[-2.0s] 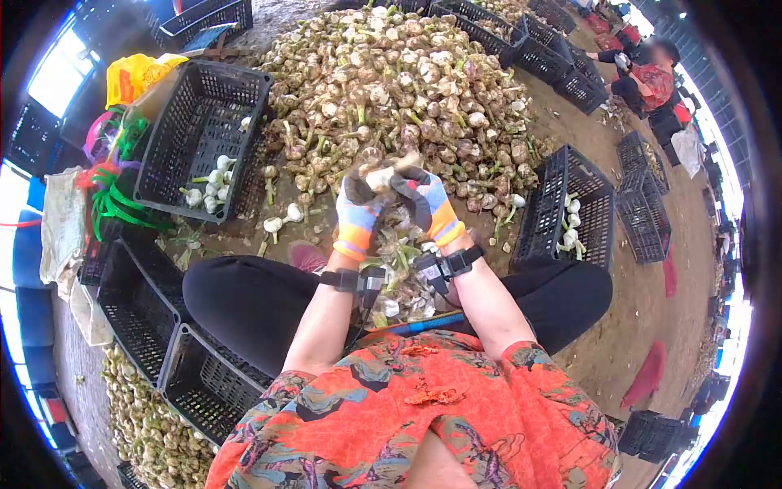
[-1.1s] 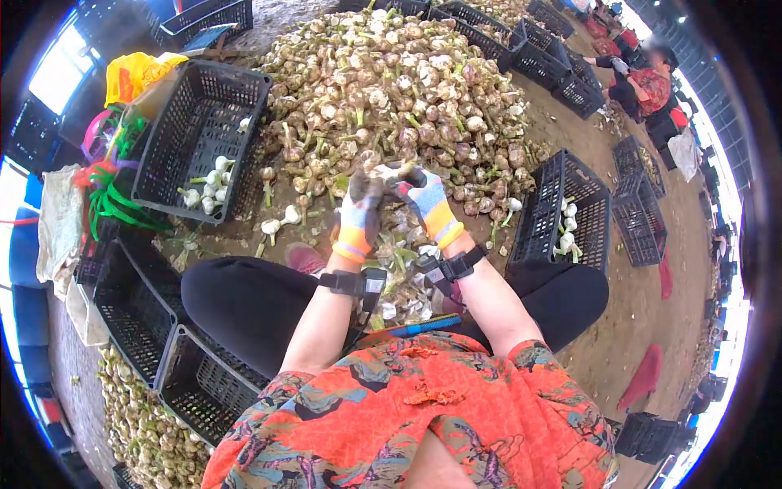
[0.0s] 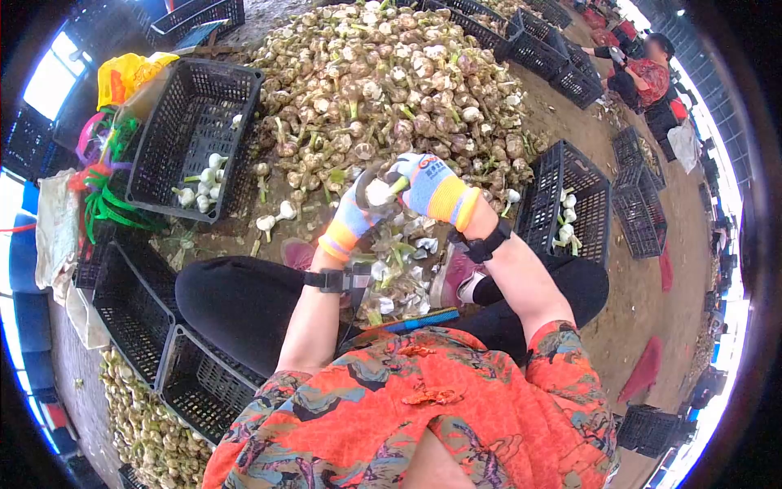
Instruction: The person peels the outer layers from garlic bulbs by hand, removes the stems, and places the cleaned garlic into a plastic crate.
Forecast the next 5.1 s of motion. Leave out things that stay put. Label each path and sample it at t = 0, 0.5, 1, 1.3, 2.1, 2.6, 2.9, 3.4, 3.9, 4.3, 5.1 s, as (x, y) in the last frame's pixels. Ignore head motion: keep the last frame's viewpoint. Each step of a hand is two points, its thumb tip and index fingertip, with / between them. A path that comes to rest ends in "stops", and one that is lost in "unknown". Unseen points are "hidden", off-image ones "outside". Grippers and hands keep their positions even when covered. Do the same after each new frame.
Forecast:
garlic bulb with stem: (378, 192) (369, 177) (344, 175) (210, 153) hidden hidden hidden hidden hidden hidden hidden
peeled white garlic bulb: (265, 222) (265, 222) (265, 222) (253, 200) (227, 146) (220, 142) stops
peeled white garlic bulb: (287, 209) (287, 209) (287, 209) (287, 209) (254, 137) hidden hidden hidden hidden hidden hidden
garlic bulb with stem: hidden hidden hidden hidden hidden (346, 177) (365, 189) (378, 190) (367, 200) (371, 205) (359, 189)
small red-handled knife: hidden (387, 185) hidden hidden hidden hidden (387, 181) (407, 203) (405, 204) (405, 199) hidden
left hand: (397, 205)/(383, 163) (365, 183)/(355, 163) (322, 173)/(327, 165) (219, 179)/(235, 164) (237, 141)/(253, 136) (350, 196)/(332, 160) (368, 205)/(350, 170) (365, 194)/(360, 170) (360, 196)/(360, 182) (392, 222)/(360, 170) (343, 188)/(343, 175)
right hand: (398, 196)/(394, 179) (388, 185)/(391, 170) (405, 198)/(412, 195) (393, 229)/(394, 228) (342, 210)/(338, 204) (364, 166)/(358, 167) (382, 180)/(377, 169) (400, 202)/(396, 178) (396, 201)/(391, 192) (398, 204)/(392, 186) (381, 191)/(388, 175)

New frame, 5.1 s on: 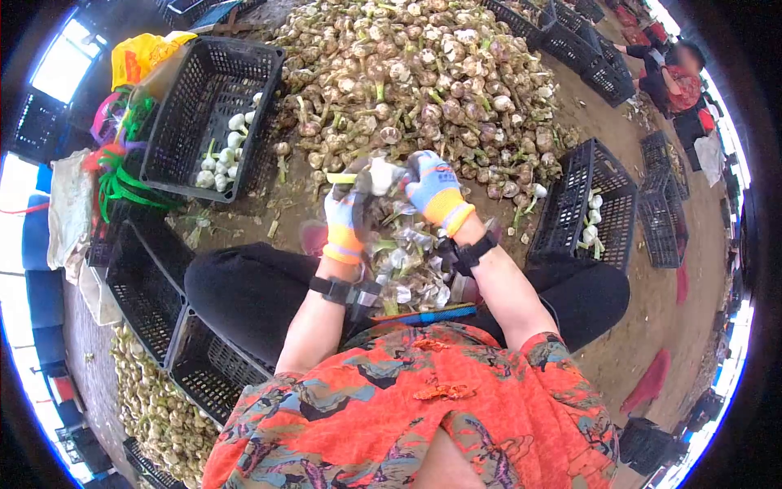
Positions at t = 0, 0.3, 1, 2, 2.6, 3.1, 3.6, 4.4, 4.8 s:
garlic bulb with stem: (382, 176) (375, 172) (253, 130) hidden hidden hidden hidden hidden hidden
garlic bulb with stem: hidden hidden hidden (362, 165) (381, 160) (387, 161) (380, 169) (388, 152) (371, 167)
small red-handled knife: hidden hidden hidden (383, 154) (419, 155) (423, 171) (415, 176) (401, 184) hidden
left hand: (366, 176)/(366, 161) (355, 172)/(362, 158) (230, 169)/(257, 141) (372, 172)/(351, 146) (392, 179)/(365, 142) (381, 164)/(382, 144) (394, 184)/(381, 150) (389, 167)/(374, 145) (352, 157)/(355, 146)
right hand: (406, 180)/(414, 163) (404, 171)/(400, 164) (415, 208)/(418, 207) (371, 150)/(369, 146) (404, 157)/(398, 149) (421, 166)/(414, 150) (454, 153)/(450, 147) (404, 180)/(407, 167) (428, 170)/(438, 162)

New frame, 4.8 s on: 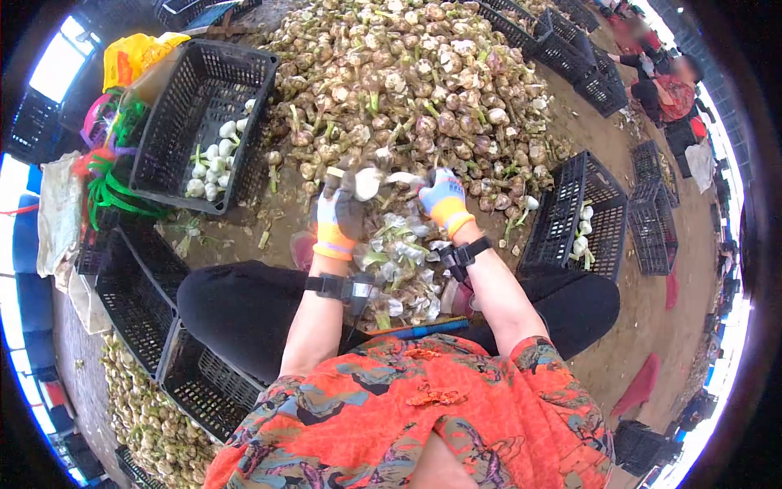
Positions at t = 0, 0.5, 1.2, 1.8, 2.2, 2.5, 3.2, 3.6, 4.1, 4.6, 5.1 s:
garlic bulb with stem: hidden hidden (385, 180) (395, 192) (403, 198) (399, 208) (404, 200) (396, 184) (229, 138) hidden hidden
garlic bulb with stem: hidden hidden hidden hidden hidden hidden hidden hidden hidden (374, 179) (389, 186)
small red-handled knife: hidden hidden (416, 182) (439, 189) hidden hidden hidden hidden hidden (412, 162) (413, 178)
left hand: (348, 174)/(351, 161) (303, 170)/(307, 166) (396, 198)/(378, 159) (412, 201)/(409, 181) (417, 215)/(416, 194) (411, 231)/(414, 192) (414, 220)/(400, 165) (380, 189)/(381, 174) (240, 172)/(256, 154) (383, 195)/(364, 163) (400, 203)/(378, 163)
right hand: (423, 186)/(433, 177) (383, 145)/(391, 153) (400, 176)/(398, 171) (433, 186)/(427, 181) (444, 175)/(443, 163) (448, 190)/(449, 172) (422, 194)/(424, 174) (420, 179)/(425, 171) (410, 201)/(412, 188) (404, 165)/(399, 163) (402, 170)/(397, 164)

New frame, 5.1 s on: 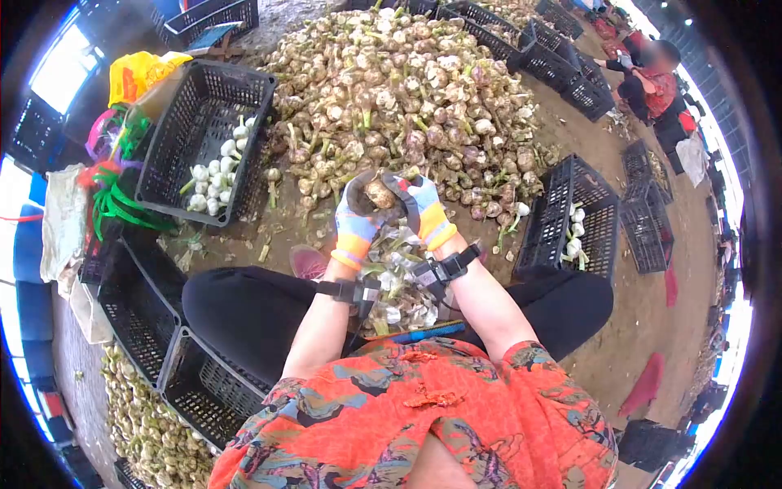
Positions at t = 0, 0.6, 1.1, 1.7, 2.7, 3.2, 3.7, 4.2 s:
garlic bulb with stem: (380, 193) (390, 189) (372, 203) (379, 204) (372, 196) (241, 160) hidden hidden
garlic bulb with stem: hidden hidden hidden hidden hidden hidden (338, 197) (371, 189)
small red-handled knife: (402, 185) (420, 203) (415, 203) (410, 203) (402, 199) (375, 207) (356, 212) (390, 180)
left hand: (391, 208)/(369, 172) (382, 192)/(377, 171) (373, 198)/(382, 187) (363, 181)/(374, 179) (369, 192)/(359, 177) (222, 195)/(249, 163) (333, 195)/(350, 197) (380, 200)/(364, 170)
right hand: (392, 178)/(387, 173) (414, 202)/(407, 185) (448, 168)/(443, 164) (410, 204)/(402, 193) (394, 199)/(394, 185) (388, 204)/(391, 200) (359, 208)/(349, 201) (380, 176)/(378, 168)

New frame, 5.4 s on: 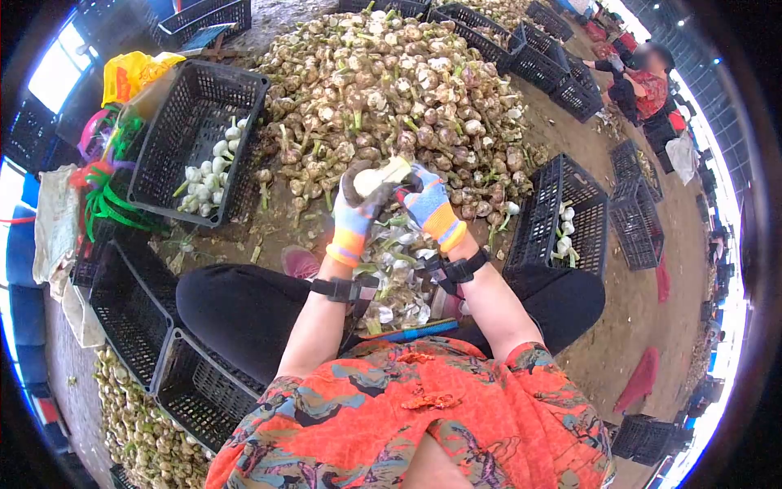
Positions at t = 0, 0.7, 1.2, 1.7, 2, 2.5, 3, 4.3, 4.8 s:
garlic bulb with stem: (368, 183) (369, 199) (373, 181) (326, 176) (215, 171) hidden hidden hidden hidden
garlic bulb with stem: hidden hidden hidden hidden hidden (354, 175) (359, 183) (379, 194) (391, 219)
small red-handled knife: (401, 192) (396, 199) (397, 185) (389, 179) (385, 176) (379, 172) (383, 179) (418, 179) hidden
left hand: (376, 182)/(371, 168) (393, 211)/(370, 160) (380, 191)/(358, 161) (308, 176)/(313, 168) (222, 184)/(239, 168) (351, 194)/(334, 175) (354, 189)/(342, 167) (340, 172)/(386, 176) (394, 232)/(379, 195)
right hand: (395, 188)/(394, 175) (395, 198)/(390, 190) (395, 185)/(395, 170) (409, 186)/(413, 182) (384, 195)/(381, 181) (366, 183)/(359, 176) (371, 174)/(370, 170) (405, 187)/(400, 194) (393, 234)/(392, 222)

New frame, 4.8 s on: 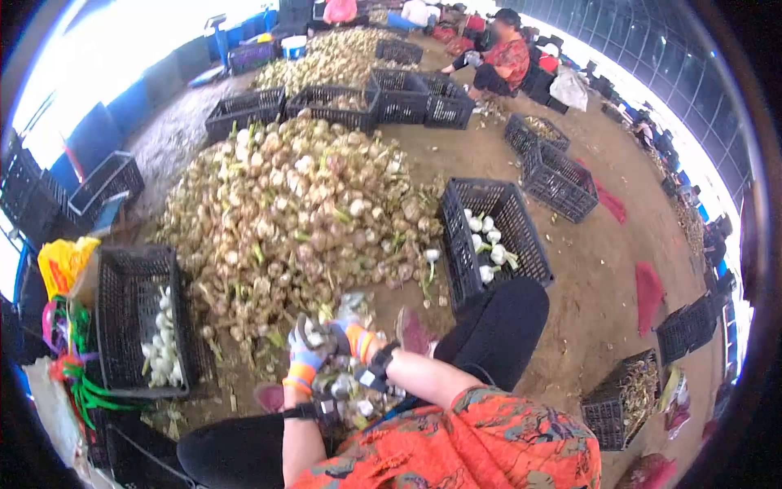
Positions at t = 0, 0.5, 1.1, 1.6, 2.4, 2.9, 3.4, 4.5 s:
garlic bulb with stem: (318, 335) (339, 132) hidden hidden hidden hidden hidden hidden
small red-handled knife: hidden hidden hidden hidden (307, 296) (318, 308) (324, 306) (311, 299)
left hand: (329, 341)/(300, 317) (294, 326)/(269, 318) (284, 330)/(260, 323) (274, 338)/(258, 342) (300, 322)/(277, 308) (299, 326)/(282, 313) (297, 322)/(294, 308) (295, 324)/(281, 304)
right hand: (322, 349)/(317, 340) (350, 169)/(335, 169) (337, 286)/(332, 285) (309, 306)/(305, 302) (297, 296)/(293, 295) (306, 311)/(304, 308) (317, 310)/(308, 300) (305, 304)/(304, 296)

